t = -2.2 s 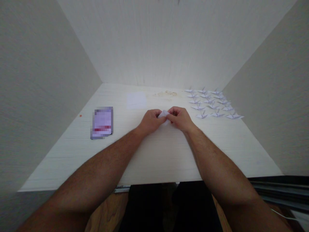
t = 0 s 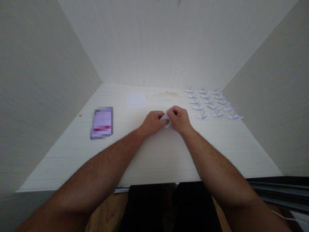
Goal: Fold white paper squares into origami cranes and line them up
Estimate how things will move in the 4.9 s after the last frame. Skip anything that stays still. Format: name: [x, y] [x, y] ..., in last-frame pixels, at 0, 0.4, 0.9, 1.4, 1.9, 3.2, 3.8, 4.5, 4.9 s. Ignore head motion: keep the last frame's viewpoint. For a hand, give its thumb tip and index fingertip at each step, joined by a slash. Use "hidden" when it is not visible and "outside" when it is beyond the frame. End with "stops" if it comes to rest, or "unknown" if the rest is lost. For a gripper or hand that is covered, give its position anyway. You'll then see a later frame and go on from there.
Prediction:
left hand: [167, 122]/[165, 123] [167, 121]/[165, 122] [168, 122]/[166, 123] [166, 117]/[164, 119] [164, 116]/[162, 117] [165, 111]/[161, 112] [163, 112]/[162, 113] stops
right hand: [169, 111]/[169, 115] [168, 110]/[169, 115] [167, 115]/[169, 118] [167, 116]/[167, 115] [167, 118]/[165, 113] [165, 113]/[167, 116] [166, 113]/[165, 111] [166, 115]/[165, 112] [167, 116]/[166, 115]

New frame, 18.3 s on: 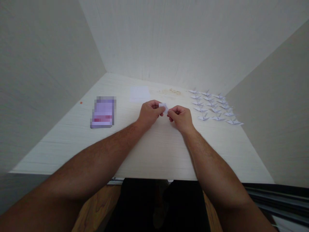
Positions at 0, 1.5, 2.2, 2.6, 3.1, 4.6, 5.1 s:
left hand: [166, 108]/[163, 108] [170, 114]/[170, 107] [165, 108]/[163, 102] [166, 110]/[165, 103] [168, 109]/[162, 111] [169, 112]/[167, 109] [168, 111]/[167, 108]

